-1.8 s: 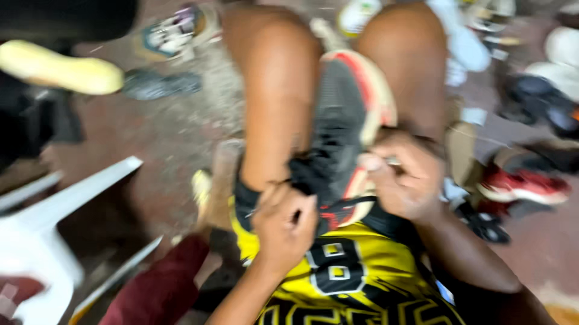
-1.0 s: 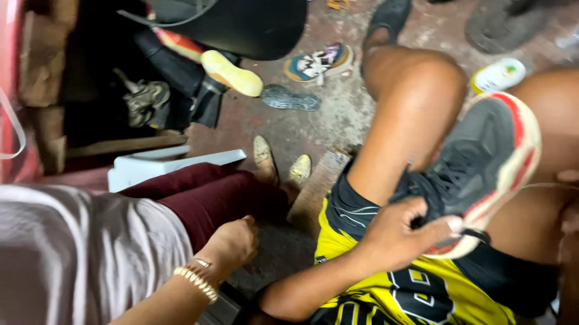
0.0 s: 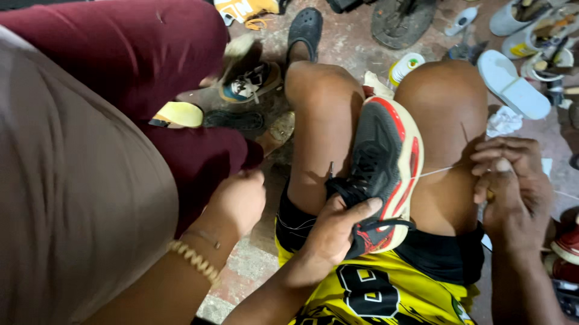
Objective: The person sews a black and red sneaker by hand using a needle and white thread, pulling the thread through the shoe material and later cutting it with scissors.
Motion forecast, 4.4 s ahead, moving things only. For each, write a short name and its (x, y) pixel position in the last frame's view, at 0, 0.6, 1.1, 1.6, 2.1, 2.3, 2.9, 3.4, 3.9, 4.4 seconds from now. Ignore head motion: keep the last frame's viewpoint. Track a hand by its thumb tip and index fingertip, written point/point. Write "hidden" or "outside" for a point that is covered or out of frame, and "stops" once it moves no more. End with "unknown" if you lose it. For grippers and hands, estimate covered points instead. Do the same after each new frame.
black and red sneaker: (385, 173) (381, 159) (383, 159) (379, 154) (382, 151) (378, 151) (369, 152) (362, 153) (365, 152) (372, 148)
sewing awl with brass handle: (489, 190) hidden hidden (416, 183) (411, 182) (410, 181) (405, 180) (400, 179) (419, 185) (412, 186)
white thread: (443, 170) (434, 160) (443, 163) stops
left hand: (382, 203)/(389, 189) (369, 200)/(371, 179) (366, 194)/(367, 174) (371, 198)/(370, 176) (384, 201)/(385, 189) (381, 199)/(379, 186) (384, 200)/(386, 192) (379, 198)/(387, 187) (381, 200)/(385, 195) (382, 200)/(386, 190)
right hand: (505, 160)/(482, 158) (501, 168)/(480, 157) (422, 191)/(411, 172) (427, 197)/(412, 172) (438, 197)/(416, 170) (437, 200)/(413, 167) (434, 192)/(422, 187) (412, 184)/(410, 183) (426, 190)/(412, 178) (431, 196)/(414, 181)

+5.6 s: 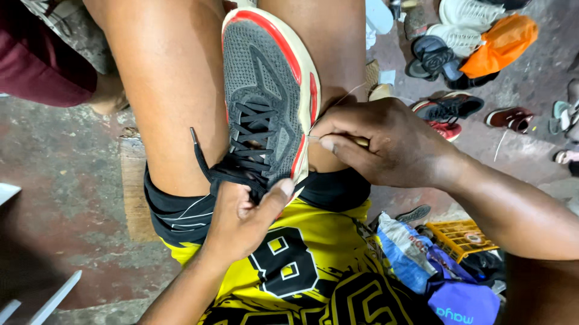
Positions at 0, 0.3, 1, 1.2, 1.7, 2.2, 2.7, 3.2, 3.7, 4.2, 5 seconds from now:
black and red sneaker: (267, 107) (268, 103) (263, 125) (263, 125) (263, 125) (258, 122) (257, 113) (260, 115) (268, 115) (257, 115) (258, 118)
sewing awl with brass handle: (348, 139) (349, 138) (338, 132) (331, 124) (338, 120) (343, 133) (325, 134) (316, 135) stops
white thread: (346, 96) (346, 96) (172, 217) (177, 221) (200, 236) (235, 215) (297, 130) (296, 133) (320, 116) (354, 93) (354, 93)
left hand: (287, 181)/(286, 158) (279, 202)/(267, 196) (116, 233)/(120, 231) (165, 232)/(140, 205) (165, 264)/(175, 263) (243, 199)/(242, 198) (238, 184)/(232, 192) (249, 188)/(257, 164) (248, 169)/(258, 152) (259, 177)/(271, 177) (245, 187)/(253, 193)
right hand: (328, 144)/(316, 135) (330, 139)/(322, 131) (334, 135)/(324, 126) (334, 132)/(328, 121) (338, 127)/(329, 122) (325, 134)/(314, 126) (325, 140)/(313, 128) (333, 141)/(318, 134) (338, 132)/(316, 128) (326, 152)/(319, 137) (319, 147)/(332, 129)

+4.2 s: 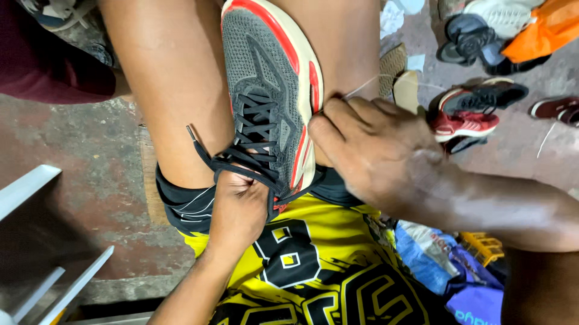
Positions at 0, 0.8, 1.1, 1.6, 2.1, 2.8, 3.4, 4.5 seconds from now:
black and red sneaker: (270, 107) (271, 109) (273, 115) (278, 116) (275, 114) (274, 110) (273, 117) (297, 120)
sewing awl with brass handle: (326, 127) (328, 126) (336, 129) (378, 159) (341, 137) (349, 139) (382, 148) hidden
white thread: (360, 88) (360, 88) (360, 88) (358, 105) (355, 104) (352, 102) (336, 140) (344, 129)
left hand: (271, 168)/(282, 169) (258, 178)/(266, 183) (214, 212)/(224, 198) (324, 146)/(325, 104) (315, 143)/(316, 104) (316, 140)/(317, 98) (313, 145)/(312, 98) (301, 160)/(318, 124)
right hand: (337, 146)/(330, 130) (330, 141)/(344, 122) (365, 135)/(349, 116) (360, 146)/(327, 150) (380, 151)/(353, 122) (359, 145)/(351, 144) (417, 173)/(389, 134) (361, 134)/(367, 126)

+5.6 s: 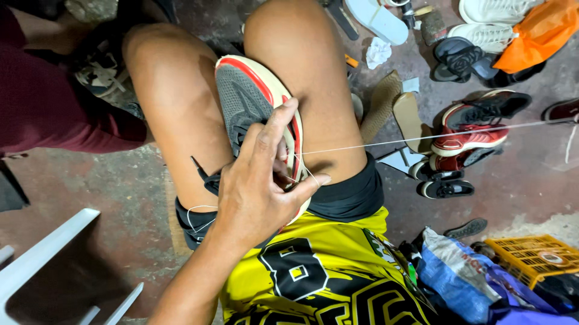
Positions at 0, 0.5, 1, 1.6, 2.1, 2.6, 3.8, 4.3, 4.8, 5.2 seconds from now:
black and red sneaker: (262, 144) (272, 146) (276, 147) (265, 144) (264, 146) (255, 151) (248, 138) (257, 139) stops
sewing awl with brass handle: hidden (347, 160) (336, 160) hidden hidden (357, 153) (299, 147) (301, 153) (334, 172) (319, 163)
white thread: (371, 145) (314, 178) (285, 195) (418, 140) (339, 155) (320, 145) (302, 132) (252, 162) (313, 146) (292, 152)
left hand: (326, 185)/(287, 101) (326, 181)/(280, 106) (327, 188)/(304, 111) (329, 190)/(297, 107) (331, 189)/(291, 106) (192, 209)/(175, 183) (169, 248)/(177, 249) (216, 226)/(219, 204) (242, 198)/(238, 208) (233, 201)/(223, 227)
right hand: (495, 94)/(507, 85) (334, 170)/(329, 139) (311, 170)/(312, 154) (506, 82)/(508, 78) (439, 118)/(435, 110) (368, 146)/(346, 123) (271, 164)/(281, 111) (279, 167)/(291, 111) (319, 196)/(332, 115) (300, 167)/(306, 155)

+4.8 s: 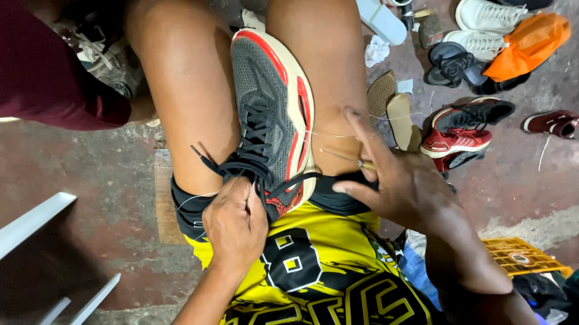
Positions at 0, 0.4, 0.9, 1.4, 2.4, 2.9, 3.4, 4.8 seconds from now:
black and red sneaker: (271, 125) (272, 126) (273, 125) (271, 125) (305, 130) (320, 126) (326, 120) (287, 131)
sewing awl with brass handle: (360, 162) (343, 154) (371, 136) hidden hidden hidden (374, 56) (374, 56)
white thread: (333, 135) (312, 140) (326, 138) (336, 120) (383, 118) (394, 115) (394, 115) (353, 124)
left hand: (254, 186)/(248, 197) (244, 189)/(234, 216) (254, 187)/(253, 184) (260, 190)/(254, 203) (245, 148)/(223, 128) (354, 126)/(355, 116) (360, 124)/(355, 115) (286, 142)/(288, 142)
right hand: (335, 187)/(354, 104) (320, 156)/(326, 144) (340, 141)/(341, 144) (276, 155)/(293, 150) (431, 104)/(431, 104) (408, 93)/(401, 92) (350, 104)/(344, 105) (344, 84)/(347, 87)

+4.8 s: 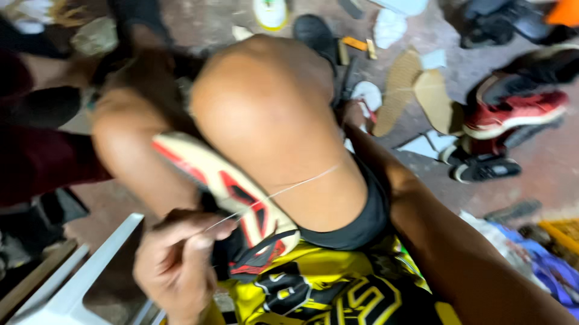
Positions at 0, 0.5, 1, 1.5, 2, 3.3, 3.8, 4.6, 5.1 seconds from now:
black and red sneaker: (231, 203) (231, 203) (231, 203) (231, 203) (231, 203) (231, 203) (219, 195) (201, 177) (198, 179)
white thread: (280, 191) (274, 185) (270, 192) (271, 199) (266, 200) hidden (209, 250) (168, 262) (191, 259)
large dark metal scissors: (347, 86) (372, 120) (406, 167) (315, 210) (316, 201) (213, 276) (222, 239) (245, 172) (279, 184)
left hand: (202, 233)/(206, 231) (206, 217)/(201, 219) (210, 218)/(200, 219) (224, 226)/(212, 220) (217, 230)/(204, 229) (182, 273)/(145, 260) (195, 274)/(186, 276) outside outside
right hand: (327, 94)/(333, 94) (352, 128)/(344, 129) (389, 201)/(401, 204) (331, 242)/(350, 227) (342, 233)/(361, 230) (233, 320)/(226, 282) (241, 266)/(230, 254) (238, 226)/(242, 212) (249, 237)/(259, 219)

